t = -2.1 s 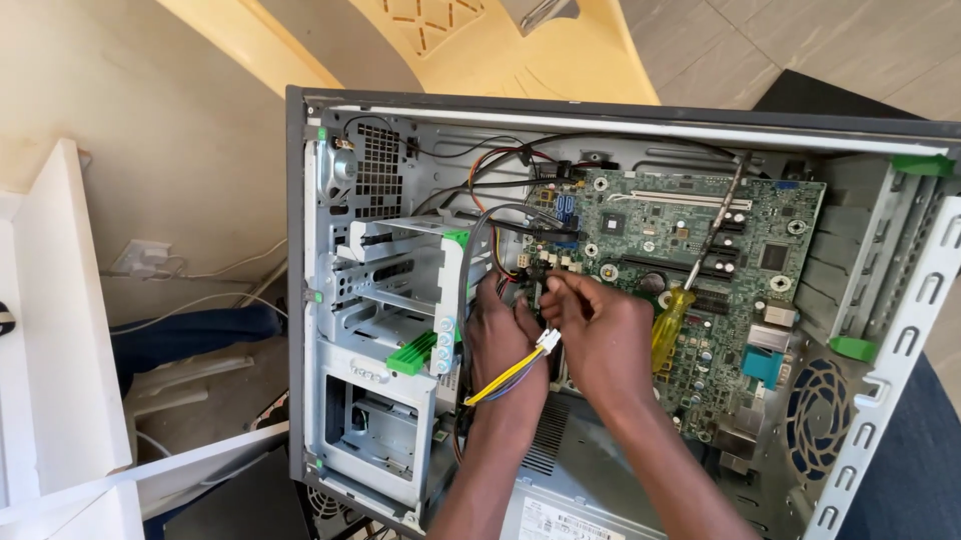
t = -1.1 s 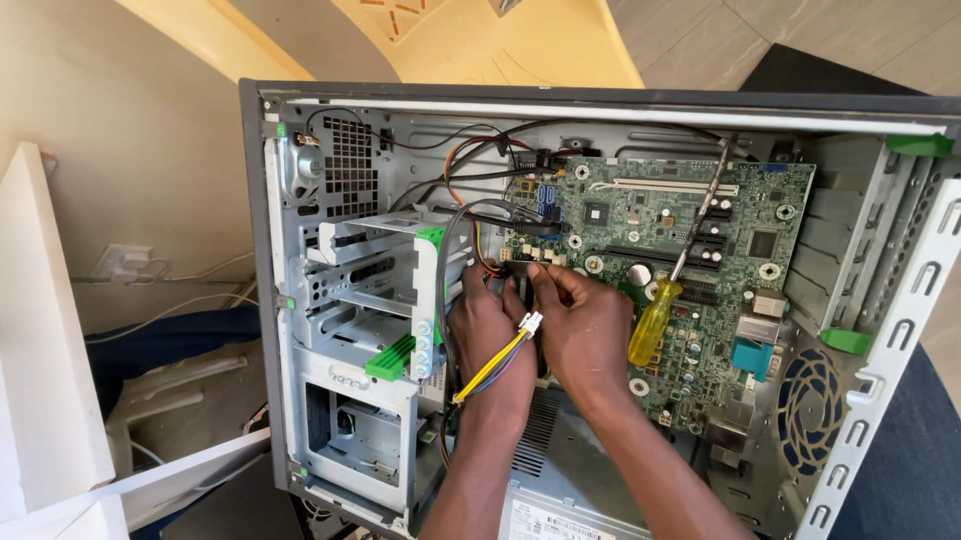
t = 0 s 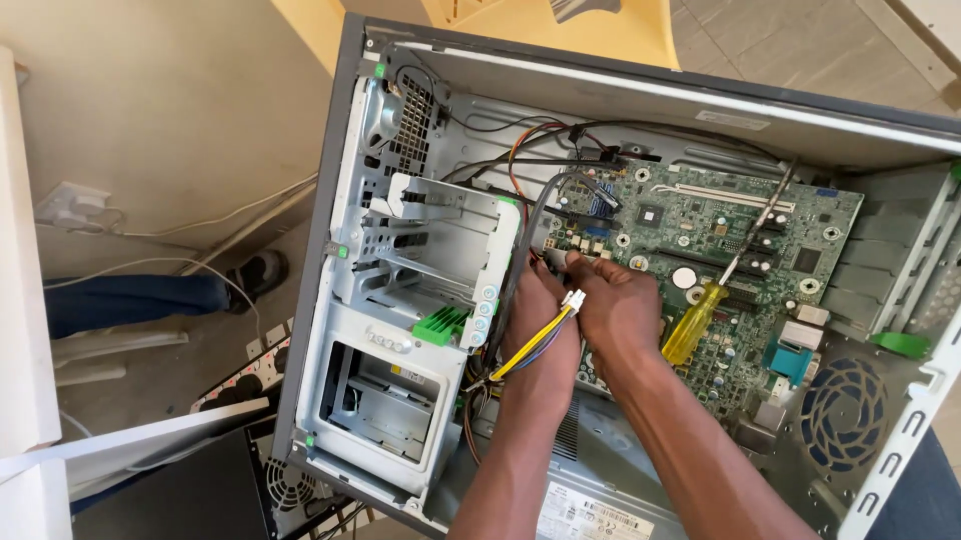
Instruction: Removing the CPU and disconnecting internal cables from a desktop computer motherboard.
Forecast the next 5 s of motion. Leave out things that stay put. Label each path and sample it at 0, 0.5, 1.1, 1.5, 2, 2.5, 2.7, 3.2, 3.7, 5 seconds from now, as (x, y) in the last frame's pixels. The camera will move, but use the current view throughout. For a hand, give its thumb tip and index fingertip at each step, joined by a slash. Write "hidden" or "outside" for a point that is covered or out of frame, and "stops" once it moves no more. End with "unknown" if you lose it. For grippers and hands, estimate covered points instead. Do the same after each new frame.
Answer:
left hand: (543, 258)/(552, 273) (556, 272)/(543, 269) (548, 269)/(541, 259) (547, 276)/(537, 266) (545, 278)/(547, 274) (544, 273)/(545, 266) (545, 281)/(539, 263) (539, 272)/(542, 259) (543, 279)/(532, 258) (546, 284)/(534, 256)
right hand: (558, 255)/(550, 285) (569, 263)/(559, 271) (575, 275)/(566, 273) (575, 283)/(559, 282) (568, 285)/(557, 291) (565, 275)/(553, 284) (563, 287)/(558, 293) (554, 280)/(545, 289) (567, 284)/(557, 289) (563, 281)/(552, 286)

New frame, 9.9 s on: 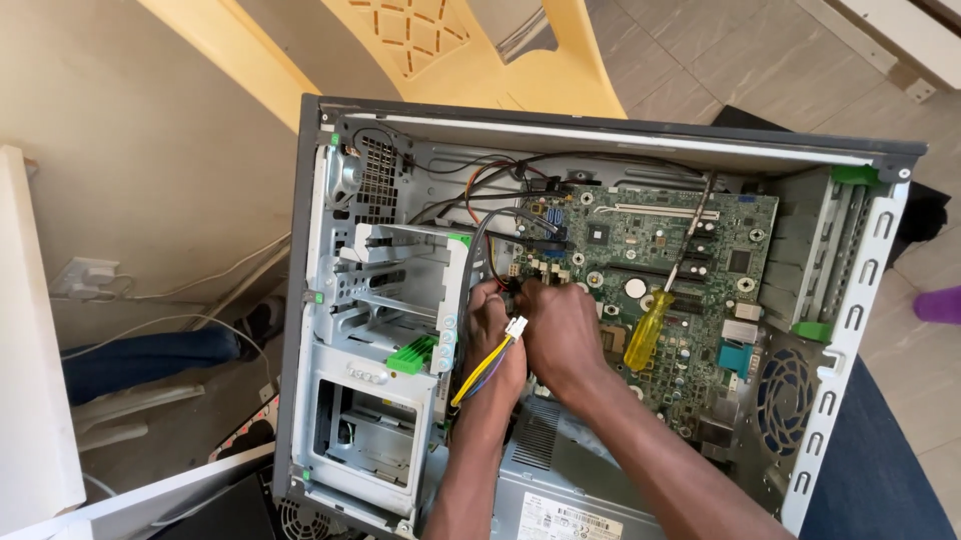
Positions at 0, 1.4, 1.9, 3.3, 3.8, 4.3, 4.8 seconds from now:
left hand: (490, 304)/(504, 285) (506, 309)/(502, 287) (483, 291)/(500, 282) (511, 294)/(508, 300) (516, 294)/(510, 300) (513, 299)/(509, 295) (526, 299)/(517, 304)
right hand: (518, 310)/(521, 323) (519, 317)/(522, 330) (519, 310)/(514, 330) (552, 320)/(545, 317) (542, 325)/(545, 324) (545, 328)/(550, 326) (549, 330)/(550, 321)

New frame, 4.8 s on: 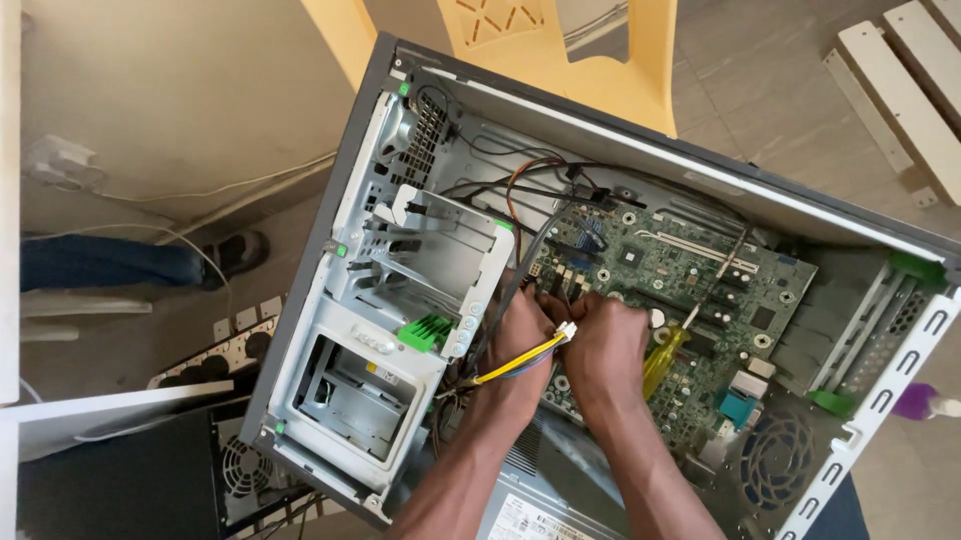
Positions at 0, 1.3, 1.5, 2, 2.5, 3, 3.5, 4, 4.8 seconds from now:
yellow and blue power cable with white connector: (524, 357) (524, 357) (524, 357) (524, 357) (524, 357) (547, 395) (535, 425) (567, 393) (567, 393)
red, orange and black cable with black connector: (520, 264) (530, 260) (530, 260) (530, 260) (530, 260) (530, 260) (530, 260) (528, 254) (529, 236)
left hand: (546, 295)/(533, 297) (568, 277)/(565, 270) (585, 266)/(607, 277) (606, 336)/(602, 320) (580, 468)/(555, 447) (543, 420)/(576, 373) (539, 441)/(562, 411) (547, 320)/(555, 302) (546, 282)/(545, 285)
right hand: (560, 330)/(563, 321) (549, 306)/(562, 323) (554, 308)/(558, 322) (552, 305)/(558, 319) (558, 306)/(569, 339) (555, 307)/(568, 338) (551, 303)/(570, 339) (554, 313)/(566, 325) (561, 304)/(567, 324)

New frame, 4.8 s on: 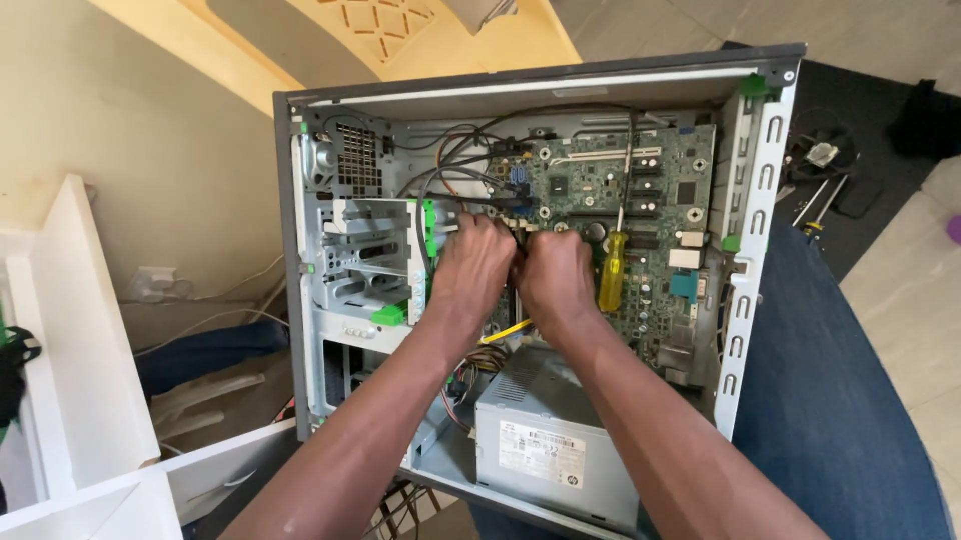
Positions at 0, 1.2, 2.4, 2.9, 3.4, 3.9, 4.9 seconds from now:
red, orange and black cable with black connector: (459, 207) (460, 213) (452, 196) (451, 196) (452, 194) (485, 245) (505, 237)
left hand: (483, 240)/(485, 242) (479, 250)/(478, 256) (497, 237)/(493, 250) (477, 217)/(486, 233) (490, 231)/(493, 234) (452, 260)/(465, 260) (470, 245)/(478, 244)
right hand: (512, 254)/(527, 270) (517, 259)/(524, 270) (528, 264)/(524, 264) (530, 263)/(520, 263) (532, 262)/(523, 258) (504, 264)/(520, 272) (506, 275)/(500, 281)

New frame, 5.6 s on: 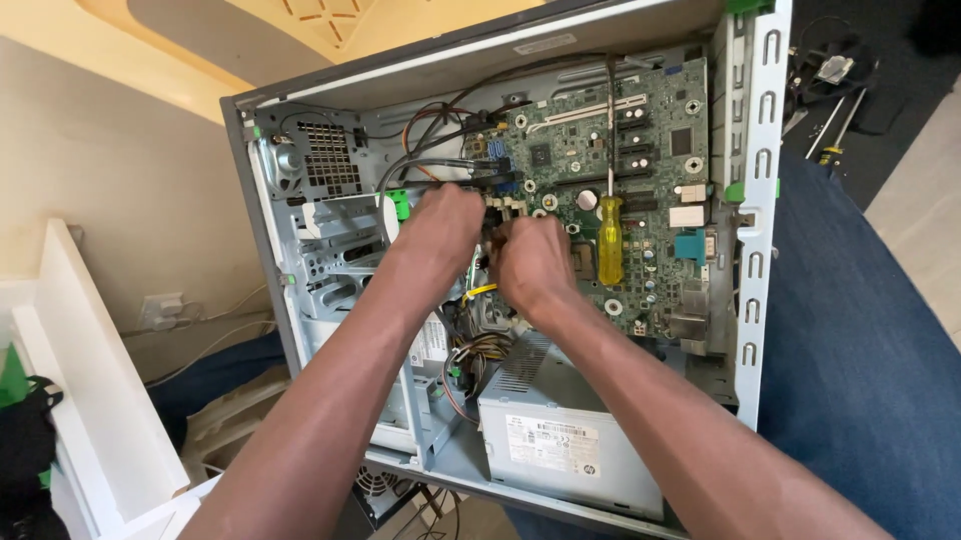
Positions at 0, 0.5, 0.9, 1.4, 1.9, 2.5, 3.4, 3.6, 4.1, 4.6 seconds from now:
red, orange and black cable with black connector: (488, 218) (492, 215) (436, 181) (439, 212) (438, 233) (437, 228) (448, 240) (449, 239) (461, 245) (459, 244)
left hand: (456, 234)/(461, 238) (461, 234)/(468, 231) (466, 242)/(468, 240) (463, 263)/(458, 244) (480, 310)/(452, 256) (435, 253)/(430, 236) (432, 277)/(454, 262) (432, 277)/(453, 263) (426, 290)/(444, 277) (437, 287)/(451, 276)
right hand: (496, 267)/(488, 267) (496, 262)/(492, 261) (492, 254)/(494, 267) (490, 257)/(489, 277) (486, 257)/(485, 240) (470, 238)/(471, 230) (464, 231)/(463, 237) (453, 234)/(457, 246) (472, 238)/(474, 241) (464, 228)/(466, 243)

